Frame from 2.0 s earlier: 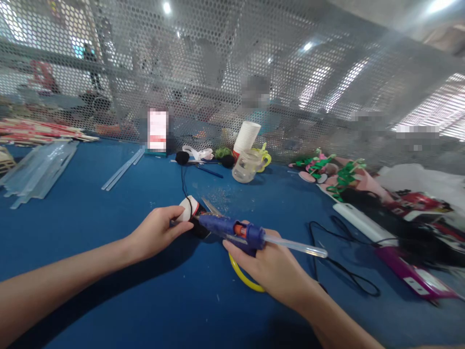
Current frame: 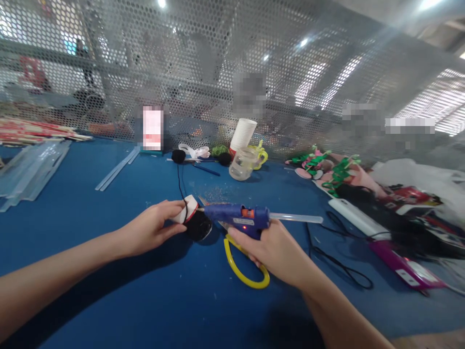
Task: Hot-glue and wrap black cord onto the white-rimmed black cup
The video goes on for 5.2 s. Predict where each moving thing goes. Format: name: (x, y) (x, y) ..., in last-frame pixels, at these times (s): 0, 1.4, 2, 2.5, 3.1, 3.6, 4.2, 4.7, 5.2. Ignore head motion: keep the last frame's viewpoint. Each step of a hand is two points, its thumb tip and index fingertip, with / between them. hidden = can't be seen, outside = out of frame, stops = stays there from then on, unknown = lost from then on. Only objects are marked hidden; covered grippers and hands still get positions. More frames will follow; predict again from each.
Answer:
blue hot glue gun: (239, 215) (239, 214) (238, 211) (238, 211) (236, 219) (230, 230) (236, 217) (233, 210) (246, 190)
right hand: (230, 230)/(245, 247) (230, 228)/(245, 247) (229, 225)/(245, 242) (229, 225)/(244, 243) (229, 232)/(239, 246) (224, 239)/(223, 243) (230, 229)/(235, 243) (226, 222)/(240, 239) (240, 198)/(242, 201)

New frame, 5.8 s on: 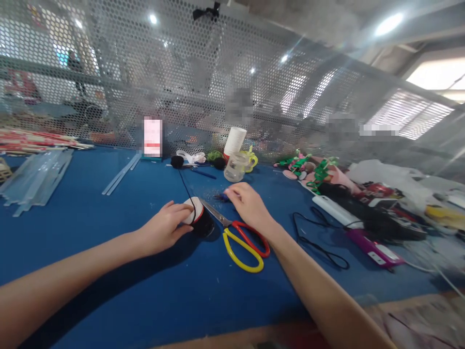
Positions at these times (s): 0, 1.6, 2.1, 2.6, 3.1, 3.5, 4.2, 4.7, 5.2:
white-rimmed black cup: (198, 216) (207, 229) (207, 228) (197, 227) (201, 227) (201, 227) (197, 225) (202, 216) (197, 214)
blue hot glue gun: (228, 196) (242, 200) (242, 200) (242, 200) (242, 200) (242, 200) (242, 200) (234, 199) (238, 183)
black cord: (187, 190) (204, 191) (201, 191) (195, 198) (198, 195) (195, 198) (192, 199) (181, 190) (181, 190)
left hand: (189, 226)/(190, 227) (200, 235)/(200, 238) (199, 236)/(199, 239) (205, 234)/(203, 237) (203, 234)/(201, 236) (203, 236)/(200, 238) (201, 230)/(201, 233) (196, 224)/(199, 226) (192, 220)/(192, 223)
right hand: (227, 191)/(224, 196) (212, 203)/(215, 212) (212, 202)/(215, 215) (202, 213)/(204, 220) (208, 210)/(211, 218) (207, 210)/(207, 216) (202, 214)/(202, 219) (242, 204)/(241, 204) (242, 197)/(242, 188)

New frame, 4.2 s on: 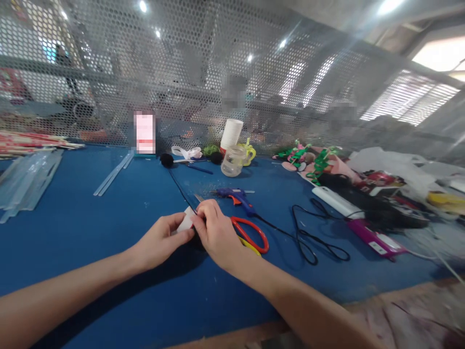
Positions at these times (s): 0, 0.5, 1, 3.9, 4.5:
white-rimmed black cup: (192, 225) (197, 215) (192, 213) (191, 211) (189, 210)
blue hot glue gun: (237, 197) (231, 195) (234, 179) (227, 210) (225, 216)
black cord: (185, 198) (173, 189) stops
left hand: (196, 230)/(196, 233) (191, 224)/(194, 225) (187, 220)/(188, 223) (184, 217)/(181, 224) (184, 216)/(178, 224)
right hand: (196, 213)/(197, 218) (240, 200)/(239, 200) (239, 193)/(240, 183) (225, 221)/(220, 224) (222, 225)/(222, 231)

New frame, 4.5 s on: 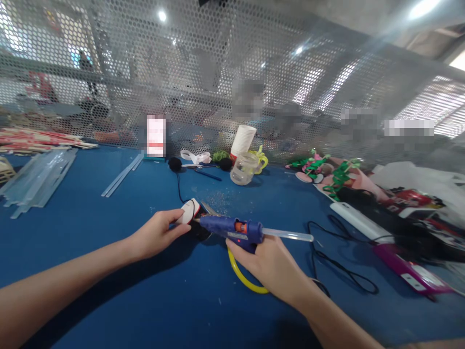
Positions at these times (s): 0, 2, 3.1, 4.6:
blue hot glue gun: (234, 229) (236, 218) (238, 212) (248, 203)
left hand: (190, 225)/(183, 232) (189, 225)/(184, 231) (189, 224)/(183, 230) (189, 236)/(190, 237)
right hand: (230, 239)/(230, 245) (233, 228)/(233, 236) (231, 223)/(242, 238) (195, 212)/(194, 226)

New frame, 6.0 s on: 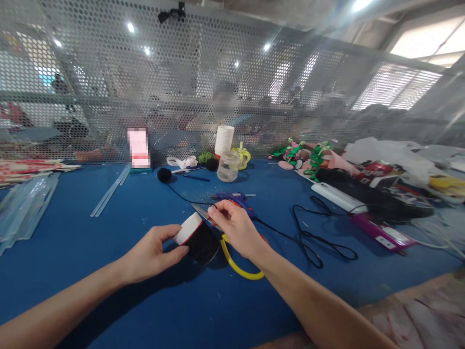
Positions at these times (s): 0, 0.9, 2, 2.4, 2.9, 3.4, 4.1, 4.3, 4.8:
white-rimmed black cup: (198, 238) (197, 240) (189, 242) (191, 241) (194, 243) (194, 243) (189, 239) (193, 246) (195, 234)
black cord: (191, 202) (186, 208) (180, 210) (181, 212) (187, 207) (185, 210) (181, 212) (177, 207) (170, 205)
left hand: (187, 248)/(193, 249) (187, 251)/(190, 255) (196, 254)/(195, 250) (199, 252)/(198, 247) (198, 252)/(199, 242) (197, 254)/(200, 245) (195, 243)/(196, 243) (195, 247)/(194, 252) (190, 242)/(186, 251)
right hand: (209, 208)/(212, 217) (206, 213)/(207, 224) (197, 224)/(198, 231) (198, 224)/(199, 229) (202, 220)/(202, 225) (201, 222)/(199, 226) (193, 228)/(194, 231) (187, 220)/(185, 222) (232, 199)/(232, 194)

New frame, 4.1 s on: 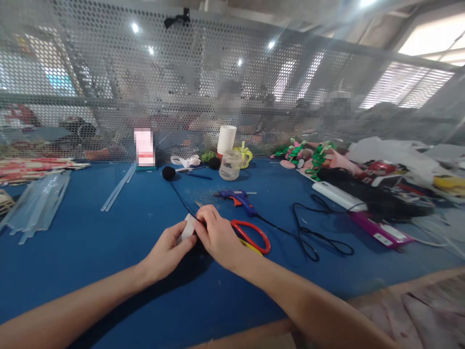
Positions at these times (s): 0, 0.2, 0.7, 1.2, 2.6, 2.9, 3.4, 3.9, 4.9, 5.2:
white-rimmed black cup: (193, 231) (196, 237) (199, 227) (191, 220) (190, 218) (191, 219) (191, 220) (193, 223) stops
blue hot glue gun: (238, 198) (238, 198) (232, 196) (229, 188) (224, 225) (225, 222) (225, 226) (229, 218) (226, 215) (226, 215)
black cord: (186, 207) (182, 201) (176, 199) stops
left hand: (198, 235)/(200, 235) (198, 238)/(197, 243) (194, 234)/(190, 242) (187, 224)/(186, 232) (189, 225)/(183, 233) (189, 224)/(187, 231) (189, 225)/(186, 232) (188, 228)/(184, 234) (187, 230)/(188, 232) (186, 230)/(188, 233)
right hand: (197, 221)/(197, 224) (191, 214)/(189, 215) (234, 196)/(233, 192) (226, 201)/(223, 203) (221, 231)/(223, 234) (222, 230)/(222, 233) (221, 233)/(223, 236) (224, 227)/(228, 235) (224, 225)/(226, 231) (224, 226)/(224, 231)

